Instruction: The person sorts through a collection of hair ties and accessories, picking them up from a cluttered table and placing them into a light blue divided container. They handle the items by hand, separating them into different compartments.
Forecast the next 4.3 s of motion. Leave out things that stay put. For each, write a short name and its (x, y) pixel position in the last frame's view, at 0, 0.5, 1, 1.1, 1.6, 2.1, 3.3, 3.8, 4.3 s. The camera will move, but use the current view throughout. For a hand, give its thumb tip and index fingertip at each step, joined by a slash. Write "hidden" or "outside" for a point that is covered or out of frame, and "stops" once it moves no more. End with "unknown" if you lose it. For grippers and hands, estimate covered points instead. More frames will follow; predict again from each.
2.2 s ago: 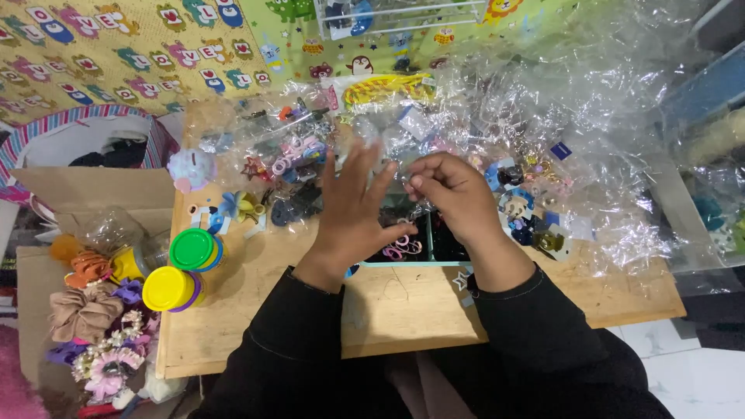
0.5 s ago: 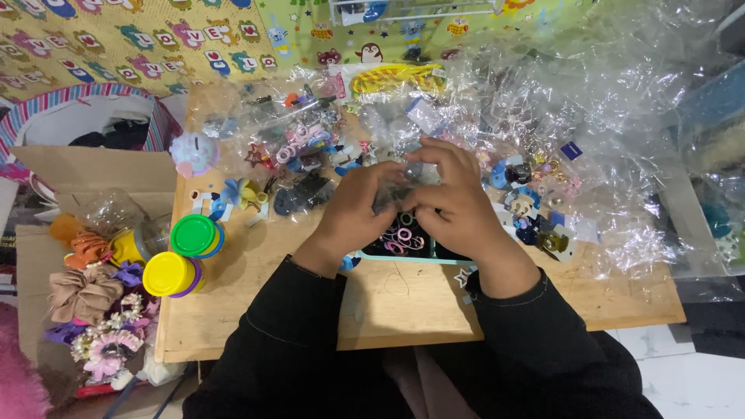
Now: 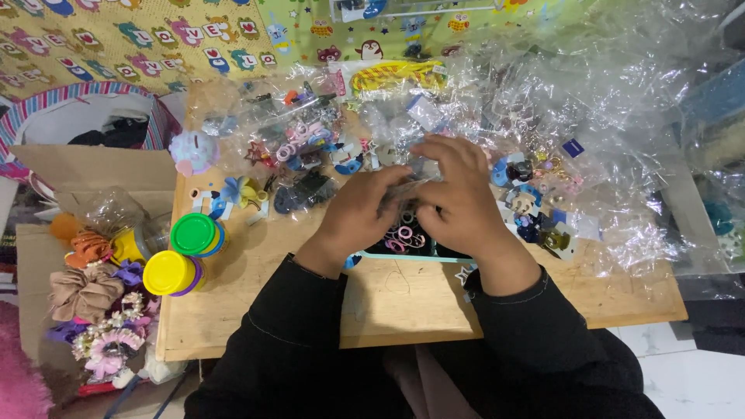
small clear plastic bag: (407, 184) (405, 193) (377, 175) (374, 171) (364, 170) (381, 173) (397, 179) (377, 163) (371, 164)
left hand: (398, 200)/(408, 167) (399, 202)/(417, 169) (398, 184)/(367, 145) (387, 179)/(357, 140) (370, 173)/(342, 137) (395, 186)/(365, 143) (411, 211)/(404, 159) (389, 180)/(380, 143) (364, 170)/(371, 143)
right hand: (420, 196)/(419, 204) (414, 208)/(408, 221) (424, 225)/(426, 214) (414, 229)/(413, 213) (395, 210)/(390, 207) (426, 171)/(420, 181) (414, 182)/(419, 179) (437, 189)/(446, 201) (417, 195)/(414, 195)

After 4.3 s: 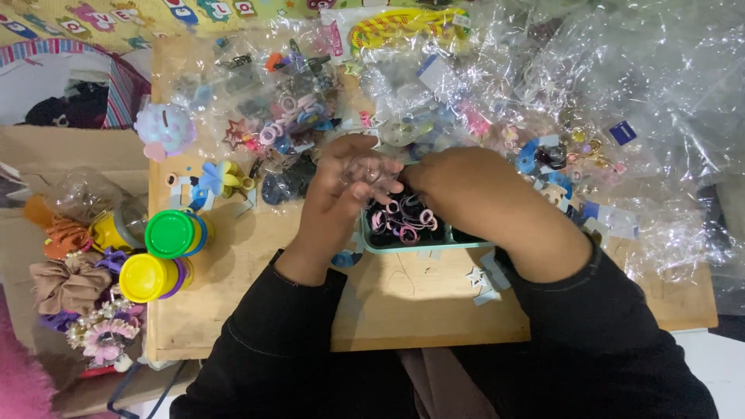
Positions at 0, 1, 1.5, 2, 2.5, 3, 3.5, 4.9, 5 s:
small clear plastic bag: (372, 171) (363, 159) (406, 193) (402, 192) (400, 187) (369, 157) (370, 158) (402, 178) (401, 178)
left hand: (363, 184)/(373, 140) (363, 176)/(354, 131) (413, 229)/(419, 174) (414, 253)/(410, 164) (404, 210)/(404, 168) (373, 175)/(358, 134) (371, 176)/(358, 136) (396, 199)/(406, 170) (396, 200)/(400, 162)
right hand: (429, 197)/(425, 195) (437, 189)/(422, 185) (434, 196)/(425, 192) (426, 202)/(437, 202) (417, 221)/(418, 222) (419, 230)/(425, 219) (428, 198)/(424, 200) (435, 164)/(441, 154) (433, 169)/(440, 156)

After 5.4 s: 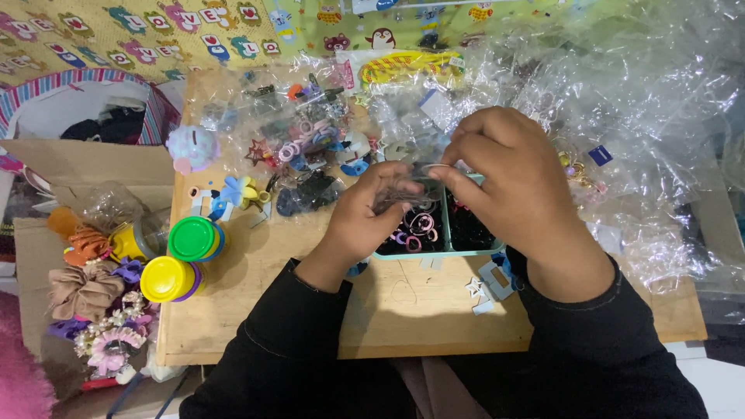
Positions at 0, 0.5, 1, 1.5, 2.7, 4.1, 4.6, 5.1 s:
small clear plastic bag: (407, 183) (411, 187) (382, 163) (381, 162) (392, 168) (406, 179) (406, 186) (390, 177)
thin pale hair tie: (431, 169) (417, 194) (377, 162) (377, 161) (388, 169) (405, 177) (403, 192) (387, 183)
left hand: (406, 204)/(406, 170) (419, 218)/(410, 170) (389, 185)/(371, 139) (385, 188)/(368, 142) (388, 192)/(379, 148) (405, 202)/(392, 148) (403, 197)/(395, 150) (391, 190)/(375, 144)
right hand: (433, 168)/(448, 158) (429, 195)/(429, 200) (446, 164)/(444, 164) (418, 221)/(415, 212) (428, 204)/(429, 201) (425, 195)/(425, 181) (421, 198)/(424, 190) (450, 184)/(446, 178)

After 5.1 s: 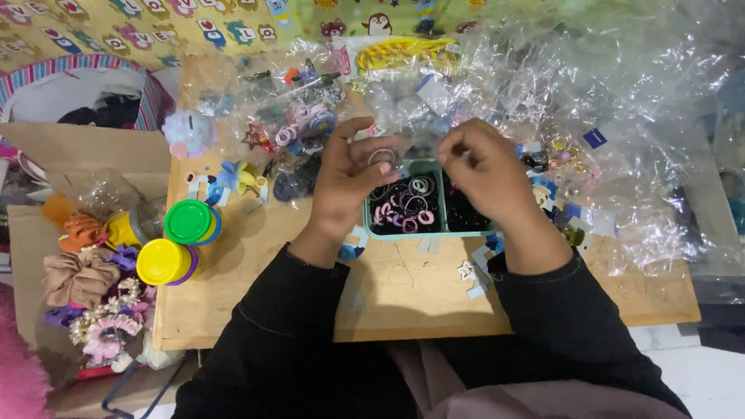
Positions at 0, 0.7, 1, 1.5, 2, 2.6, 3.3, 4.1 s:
small clear plastic bag: (385, 154) (380, 145) (384, 144) (410, 151) (421, 149) (408, 143) (393, 145) (393, 144)
left hand: (387, 166)/(370, 120) (384, 158)/(365, 117) (385, 157)/(365, 117) (396, 167)/(400, 136) (409, 177)/(412, 141) (393, 168)/(387, 131) (375, 154)/(376, 119) (376, 156)/(374, 122)
right hand: (445, 160)/(441, 154) (414, 172)/(410, 178) (409, 183)/(404, 190) (473, 147)/(465, 141) (442, 146)/(436, 144) (444, 151)/(454, 140) (414, 207)/(415, 205) (427, 197)/(434, 192)

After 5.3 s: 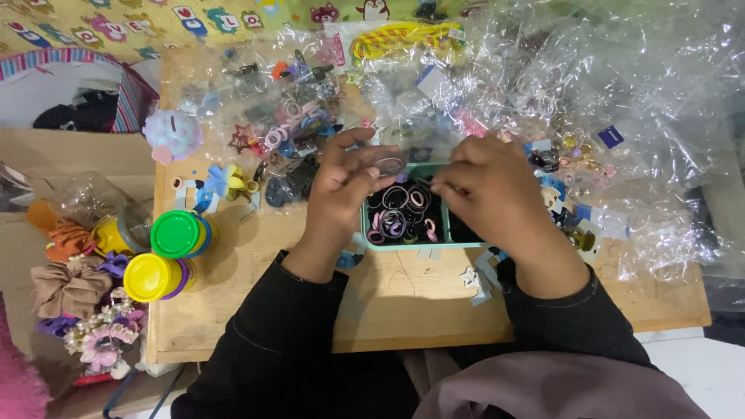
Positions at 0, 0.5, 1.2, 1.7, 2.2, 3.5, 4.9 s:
small clear plastic bag: (393, 159) (427, 163) (418, 166) (395, 161) (396, 159) (393, 161) (428, 169)
left hand: (373, 170)/(370, 131) (398, 189)/(410, 159) (390, 183)/(401, 155) (373, 167)/(374, 139) (371, 169)/(374, 139) (370, 168)/(373, 139) (399, 190)/(414, 164)
right hand: (442, 185)/(443, 185) (476, 165)/(474, 165) (431, 185)/(427, 174) (427, 194)/(438, 199) (427, 197)/(436, 197) (427, 194)/(427, 192) (468, 159)/(459, 164)

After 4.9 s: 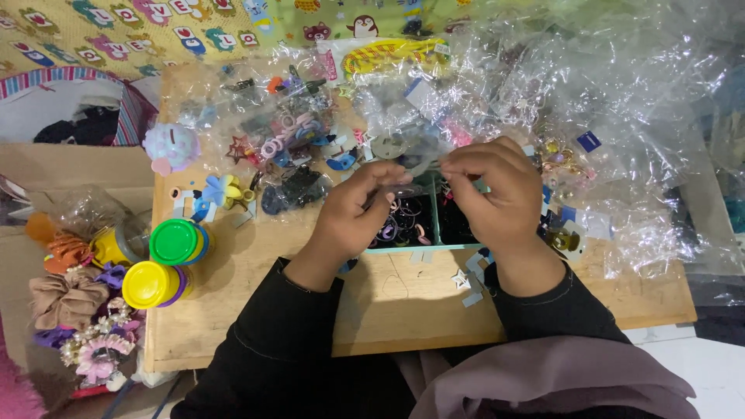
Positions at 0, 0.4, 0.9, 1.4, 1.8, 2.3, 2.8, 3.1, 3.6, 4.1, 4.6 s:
small clear plastic bag: (413, 172) (407, 176) (400, 172) (399, 166) (381, 153) stops
thin pale hair tie: hidden hidden (393, 184) (390, 177) (376, 165) stops
thin black hair tie: hidden hidden (402, 161) (392, 150) (383, 142) stops
left hand: (387, 193)/(401, 168) (389, 195)/(405, 166) (375, 183)/(384, 155) (365, 173)/(381, 148) (349, 159)/(361, 137) stops
right hand: (449, 161)/(441, 166) (433, 171)/(426, 175) (427, 172)/(429, 151) (431, 172)/(446, 150) (399, 225)/(397, 220) (427, 200)/(433, 202) (410, 192)/(413, 191) (415, 184)/(418, 180) (403, 201)/(407, 193) (403, 193)/(409, 190) (409, 190)/(409, 193)

